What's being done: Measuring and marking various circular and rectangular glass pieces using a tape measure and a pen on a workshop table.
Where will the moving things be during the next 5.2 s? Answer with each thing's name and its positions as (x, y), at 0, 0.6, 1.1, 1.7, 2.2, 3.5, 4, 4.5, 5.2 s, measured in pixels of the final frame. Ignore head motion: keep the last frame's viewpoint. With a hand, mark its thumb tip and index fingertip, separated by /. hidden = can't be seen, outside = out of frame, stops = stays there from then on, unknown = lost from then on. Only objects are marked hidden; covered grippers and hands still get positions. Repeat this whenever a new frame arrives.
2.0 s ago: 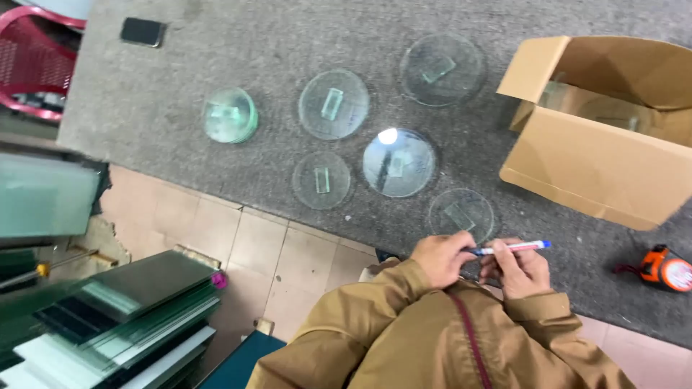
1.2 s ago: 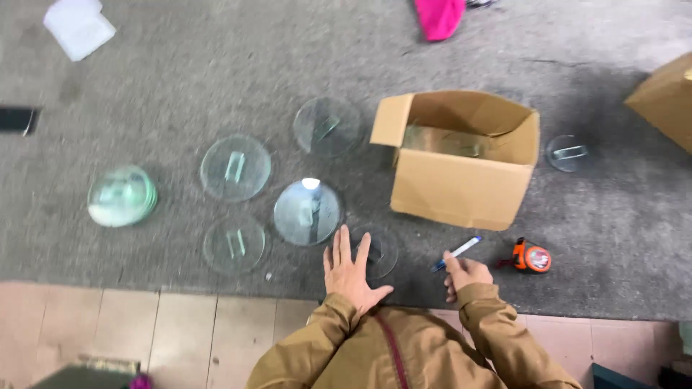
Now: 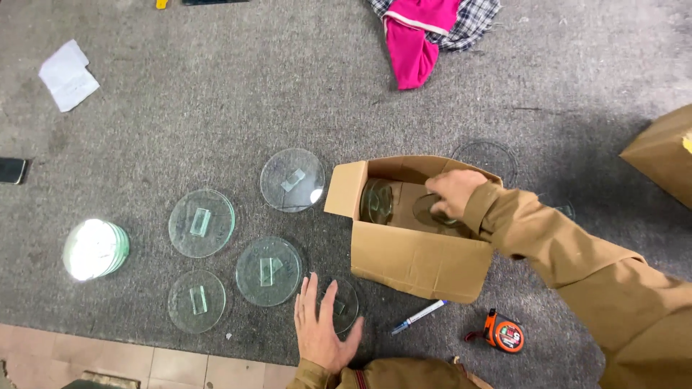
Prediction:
white and blue marker pen: (423, 313) (423, 313) (423, 313) (423, 313) (423, 313) (423, 313) (423, 313) (426, 319) (448, 358)
blue pen cap: (400, 327) (400, 327) (400, 327) (400, 327) (400, 327) (400, 327) (400, 327) (407, 330) (410, 353)
orange and black tape measure: (504, 333) hidden hidden (354, 343) (374, 381) (476, 372) (498, 337) (502, 341) (502, 341)
round glass lid with handle: (436, 211) hidden hidden (331, 332) (303, 327) (315, 327) (326, 319) (371, 345) (398, 335)
right hand: (431, 210)/(435, 194) (441, 293)/(446, 297) (453, 316)/(477, 292) (352, 341)/(370, 309) (377, 378)/(371, 342) (463, 366)/(481, 339) (479, 328)/(505, 313) (419, 315)/(438, 306) (439, 346)/(443, 348)

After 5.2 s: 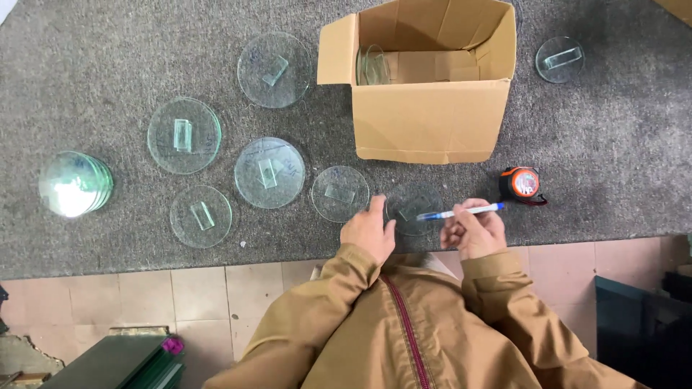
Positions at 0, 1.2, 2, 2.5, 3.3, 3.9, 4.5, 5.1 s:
white and blue marker pen: (467, 211) (426, 210) (434, 207) (449, 208) (448, 223) (555, 165) (558, 116) (558, 116)
blue pen cap: (428, 217) (389, 255) (387, 252) (385, 242) (406, 228) (512, 187) (551, 147) (551, 147)
left hand: (397, 223)/(388, 201) (389, 258)/(384, 254) (391, 254)/(387, 251) (390, 244)/(389, 240) (407, 232)/(411, 228) (396, 150)/(391, 149) (377, 87)/(382, 73) (377, 73)/(402, 42)
right hand: (456, 205)/(460, 206) (414, 210)/(412, 203) (424, 204)/(422, 199) (435, 203)/(435, 199) (431, 225)/(428, 222) (528, 166)/(521, 186) (500, 171)/(525, 152) (517, 186)/(529, 165)

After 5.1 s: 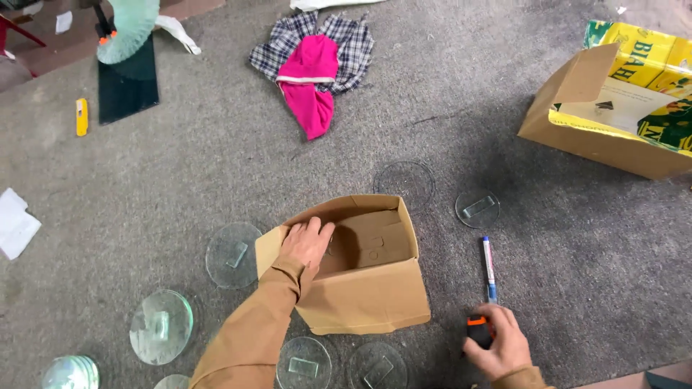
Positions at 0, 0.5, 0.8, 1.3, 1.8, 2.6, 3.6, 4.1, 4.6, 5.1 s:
orange and black tape measure: (479, 330) (470, 359) (461, 385) outside outside outside outside outside (566, 295) (570, 285)
small round glass lid with handle: hidden hidden hidden outside outside hidden outside outside (423, 372) (430, 347)

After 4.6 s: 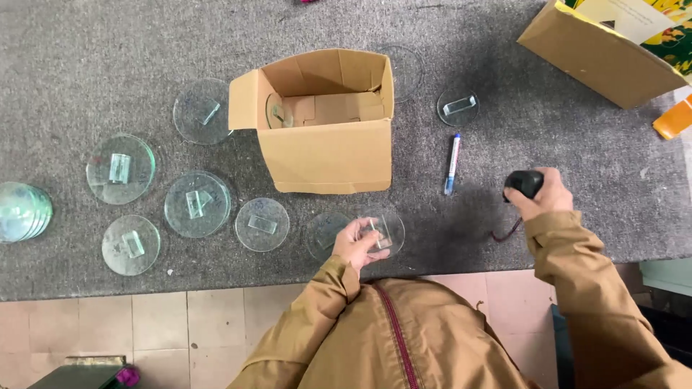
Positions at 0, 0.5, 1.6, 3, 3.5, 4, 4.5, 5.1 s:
white and blue marker pen: (454, 159) (454, 159) (439, 209) (403, 208) (412, 205) (408, 235) (387, 250) (441, 222)
blue pen cap: (449, 186) (449, 186) (383, 254) hidden hidden (360, 250) (359, 264) (420, 246)
small round glass lid with handle: (379, 231) (390, 218) (394, 212) stops
left hand: (378, 234)/(377, 223) (380, 227)/(365, 210) (385, 252)/(386, 260) (364, 269)/(364, 272) (364, 268)/(364, 270) (362, 253)/(366, 246) (359, 264)/(363, 258) (271, 104)/(275, 102)
right hand: (509, 190)/(534, 176) (459, 173)/(471, 167) (420, 214)/(419, 213) (392, 208)/(391, 204) (401, 203)/(398, 199) (392, 238)/(391, 236) (373, 253)/(371, 257) (425, 228)/(426, 246)

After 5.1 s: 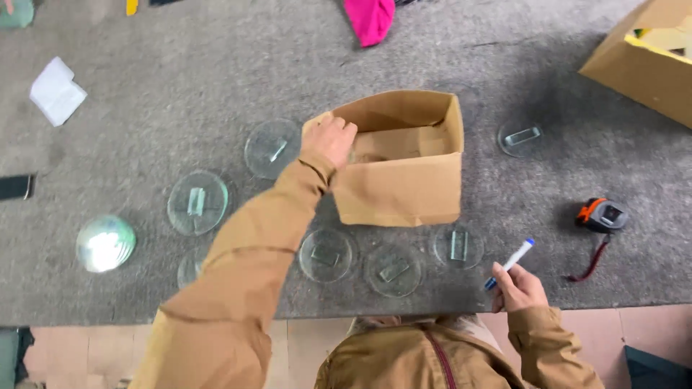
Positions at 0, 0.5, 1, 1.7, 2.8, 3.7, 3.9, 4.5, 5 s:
white and blue marker pen: (514, 259) (516, 211) stops
blue pen cap: (491, 283) (506, 238) (506, 238) (506, 238) (506, 238) (506, 238) (506, 238) (506, 238) (501, 236)
orange and black tape measure: (602, 215) (602, 215) (594, 213) (520, 229) (493, 281) (509, 289) (555, 269) (579, 220) (592, 233)
plain open cardboard box: (394, 160) (377, 159) (385, 149) stops
round glass lid with handle: hidden hidden (383, 125) (432, 234) (397, 268) (408, 263) (409, 266) (423, 269) (416, 263)
left hand: (340, 147)/(343, 144) (347, 156)/(343, 147) (373, 110)/(373, 112) (364, 209)/(436, 201) (373, 237)/(404, 236) (372, 238)/(412, 237) (366, 243)/(416, 240) (387, 258)/(426, 255) (383, 250)/(421, 236)
right hand: (494, 264)/(496, 283) (540, 223)/(558, 207) (575, 218)/(589, 213) (524, 235)/(514, 205) (484, 300)/(470, 262) (502, 302)/(489, 271) (538, 279)/(542, 252) (567, 213)/(578, 218) (506, 222)/(520, 223)

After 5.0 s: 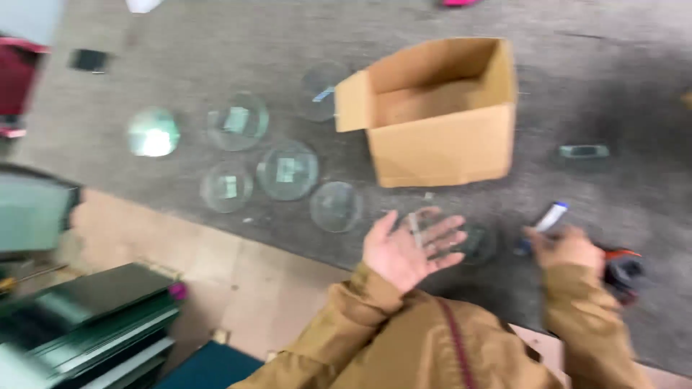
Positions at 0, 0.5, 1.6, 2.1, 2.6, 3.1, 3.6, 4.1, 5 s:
white and blue marker pen: (546, 223) (577, 245) (596, 282) (586, 236) (565, 220) (567, 218) (591, 218) (539, 287) (514, 302)
blue pen cap: (524, 245) (518, 241) (547, 270) (487, 262) (479, 259) (478, 258) (479, 257) (454, 278) (473, 297)
round glass lid with handle: (425, 234) (447, 238) (527, 218) stops
left hand: (397, 213)/(440, 212) (411, 207)/(463, 210) (559, 255)/(551, 241) (486, 265)/(484, 267) (481, 264)/(478, 266) (479, 262)/(478, 266) (479, 263)/(480, 261) (457, 282)/(461, 278) (464, 298)/(462, 306)
right hand: (535, 234)/(551, 241) (542, 239)/(538, 232) (561, 268)/(559, 271) (556, 224)/(557, 220) (543, 213)/(545, 209) (550, 211)/(551, 207) (567, 211)/(566, 208) (519, 284)/(516, 281) (489, 294)/(484, 298)

